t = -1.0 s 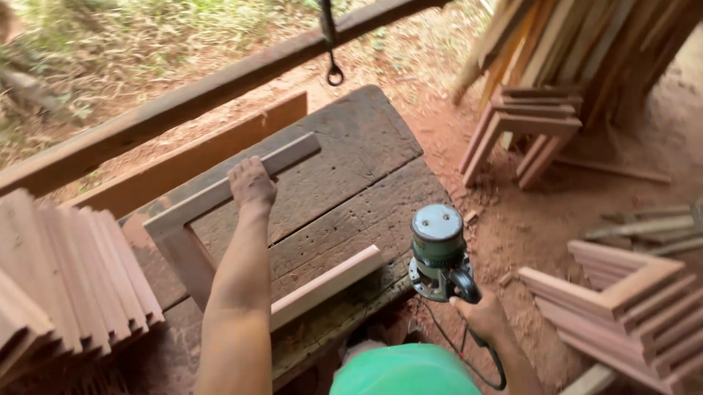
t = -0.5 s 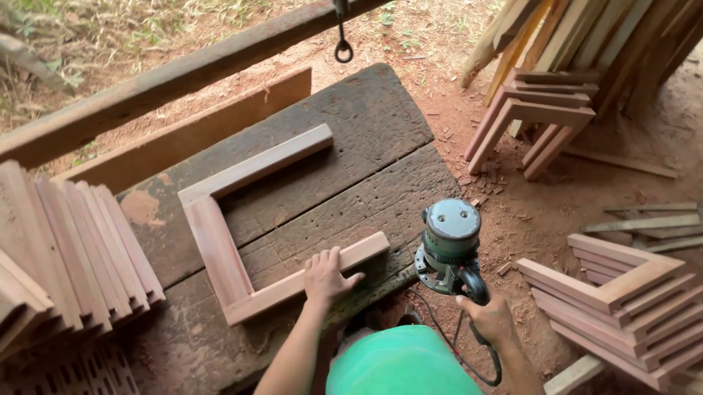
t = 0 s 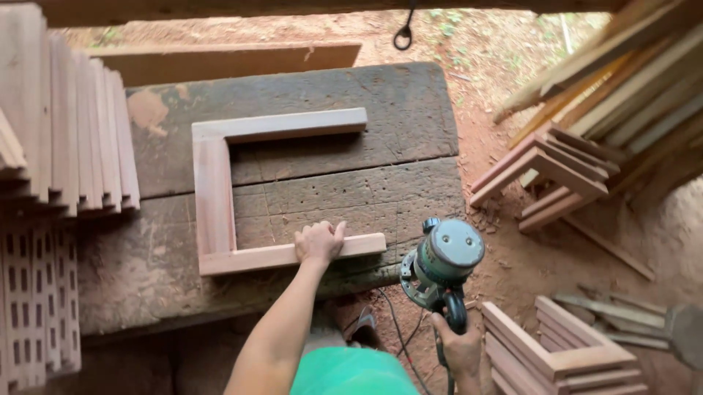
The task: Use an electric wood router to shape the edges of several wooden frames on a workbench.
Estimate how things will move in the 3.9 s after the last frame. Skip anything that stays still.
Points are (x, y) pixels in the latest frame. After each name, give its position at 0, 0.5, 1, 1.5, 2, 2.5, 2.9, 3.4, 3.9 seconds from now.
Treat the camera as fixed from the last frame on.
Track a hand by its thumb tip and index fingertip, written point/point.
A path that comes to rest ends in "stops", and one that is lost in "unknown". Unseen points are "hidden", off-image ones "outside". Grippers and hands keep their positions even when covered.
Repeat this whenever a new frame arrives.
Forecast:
green electric wood router: (445, 261) (447, 262) (433, 251) (427, 227) (418, 222) (418, 227) (416, 224) (426, 206) (417, 205)
U-shaped wooden frame: (213, 195) (213, 188) (209, 186) (216, 210) (232, 213) (239, 217) (240, 218) (240, 221) (231, 218)
left hand: (344, 223)/(331, 236) (335, 219)/(331, 235) (337, 214)/(330, 226) (380, 247)/(377, 226) (379, 236)/(375, 227) (379, 238)/(376, 229) (378, 233)/(375, 224) (383, 224)/(378, 214) (378, 223)/(372, 213)
right hand: (438, 317)/(445, 313) (447, 332)/(453, 317) (430, 313)/(433, 301) (425, 292)/(426, 282) (416, 284)/(418, 277) (412, 289)/(414, 281) (411, 286)/(413, 279) (427, 269)/(431, 261) (418, 265)/(423, 257)

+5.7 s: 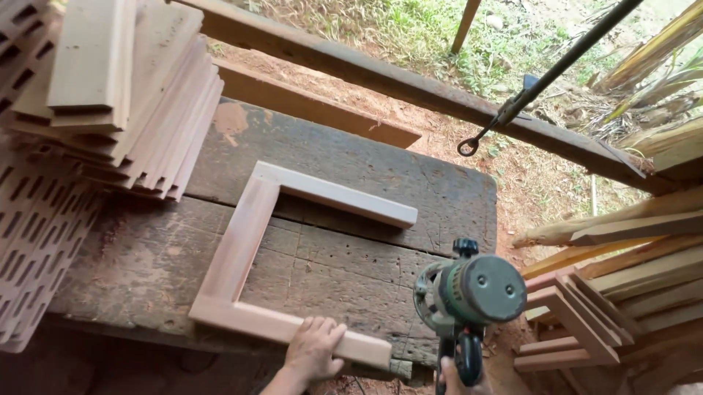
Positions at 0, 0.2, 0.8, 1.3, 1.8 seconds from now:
green electric wood router: (470, 293) (459, 264) (454, 248) (446, 236) (441, 238)
U-shaped wooden frame: (241, 241) (235, 253) (238, 288) (252, 294) (257, 293)
left hand: (339, 352)/(341, 329) (353, 334)/(342, 327) (409, 255)/(409, 237) stops
right hand: (448, 364)/(458, 351) (438, 324)/(445, 314) (440, 303)/(444, 297) (434, 289)/(438, 283) (426, 292)/(428, 285)

